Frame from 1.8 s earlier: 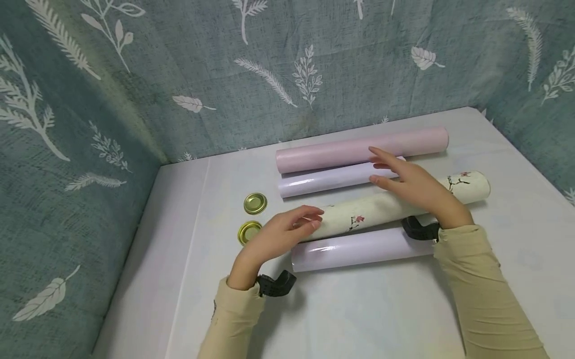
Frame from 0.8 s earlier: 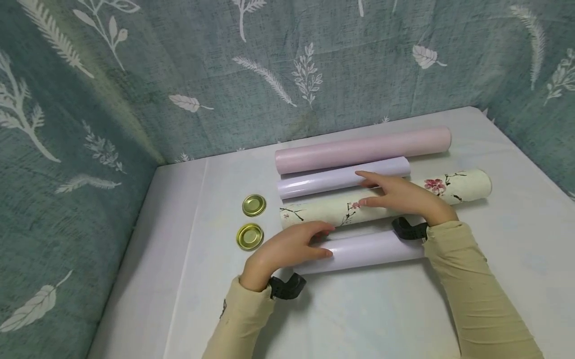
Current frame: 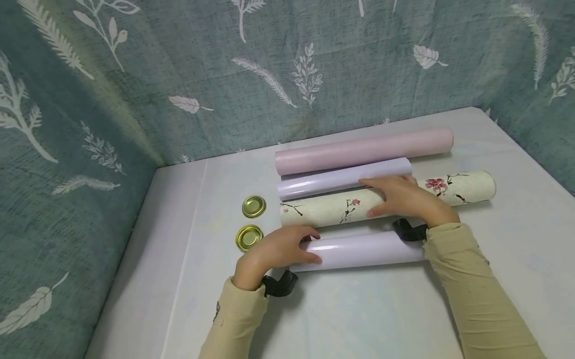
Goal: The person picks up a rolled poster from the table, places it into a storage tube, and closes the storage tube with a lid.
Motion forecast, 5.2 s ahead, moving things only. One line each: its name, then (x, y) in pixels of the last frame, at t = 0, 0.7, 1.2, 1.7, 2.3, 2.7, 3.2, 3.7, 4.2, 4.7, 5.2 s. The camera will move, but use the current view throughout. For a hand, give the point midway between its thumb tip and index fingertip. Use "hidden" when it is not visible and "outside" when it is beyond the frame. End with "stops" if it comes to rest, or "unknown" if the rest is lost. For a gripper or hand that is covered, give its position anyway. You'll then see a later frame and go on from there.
lavender rolled poster: (368, 249) (359, 243) (350, 242) (330, 235) (307, 231) (290, 226) (281, 229) (267, 228) (251, 223) (249, 224) (239, 222)
left hand: (311, 249) (298, 243) (286, 238) (265, 222) (243, 213) (229, 210) (219, 208) (206, 208) (192, 204) (200, 206) (189, 208)

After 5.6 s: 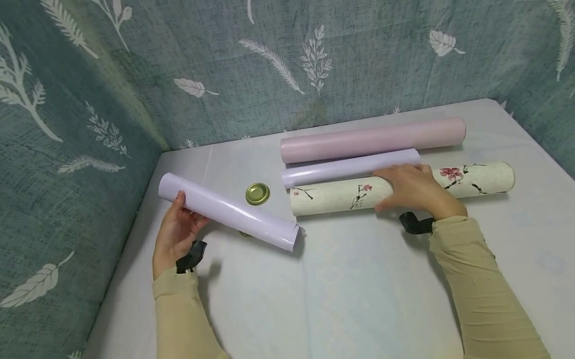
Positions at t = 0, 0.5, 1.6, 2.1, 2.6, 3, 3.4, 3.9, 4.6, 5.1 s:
lavender rolled poster: (229, 210) (219, 202) (221, 200) (220, 198) (222, 199) (225, 200) (228, 200) (230, 200) (231, 203) (235, 203)
left hand: (182, 193) (168, 194) (173, 195) (174, 192) (177, 191) (183, 193) (186, 195) (183, 194) (179, 193) (187, 196)

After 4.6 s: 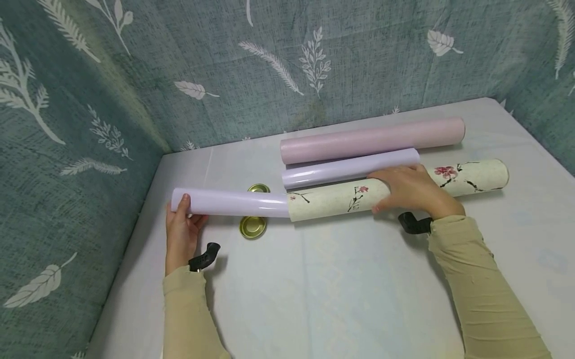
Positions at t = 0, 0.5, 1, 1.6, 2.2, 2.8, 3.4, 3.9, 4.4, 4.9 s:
lavender rolled poster: (232, 203) (235, 204) (239, 206) (241, 206) (241, 206) (243, 206) (245, 206) stops
left hand: (180, 194) (187, 197) (195, 202) (191, 202) (192, 201) (197, 200) (204, 200) (207, 201) stops

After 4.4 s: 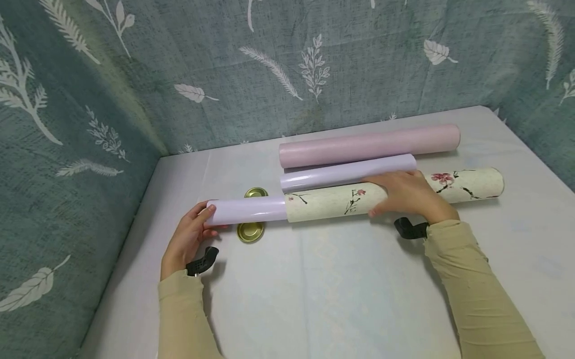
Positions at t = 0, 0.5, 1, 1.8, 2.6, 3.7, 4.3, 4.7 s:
left hand: (209, 204) (208, 204) (210, 203) (208, 203) (208, 204) (217, 207) (218, 206) (222, 205)

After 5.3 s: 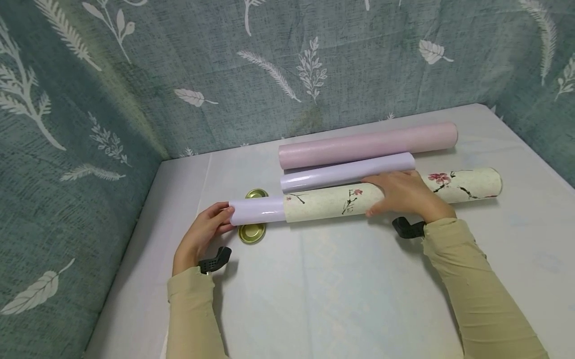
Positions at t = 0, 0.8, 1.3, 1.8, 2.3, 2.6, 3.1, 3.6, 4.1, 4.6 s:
left hand: (228, 206) (229, 206) (231, 207) (232, 207) (234, 208) (236, 208) (238, 208) (238, 207) (242, 207) (245, 207)

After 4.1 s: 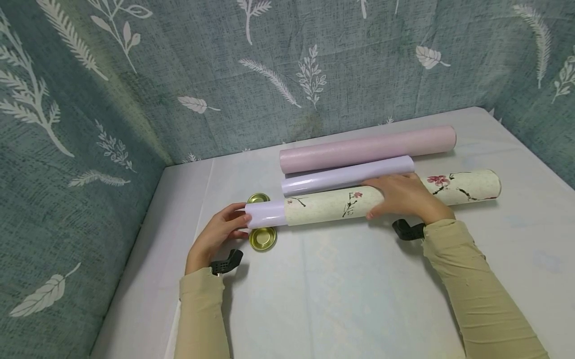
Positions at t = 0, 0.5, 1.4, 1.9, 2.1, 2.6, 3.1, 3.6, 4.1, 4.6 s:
lavender rolled poster: (266, 214) (268, 214) (269, 214) (271, 213) (271, 214) (272, 214) (274, 214) (276, 214) stops
left hand: (244, 211) (247, 210) (250, 209) (254, 209) (254, 210) (257, 210) (260, 211) (262, 210) (266, 208) (270, 208)

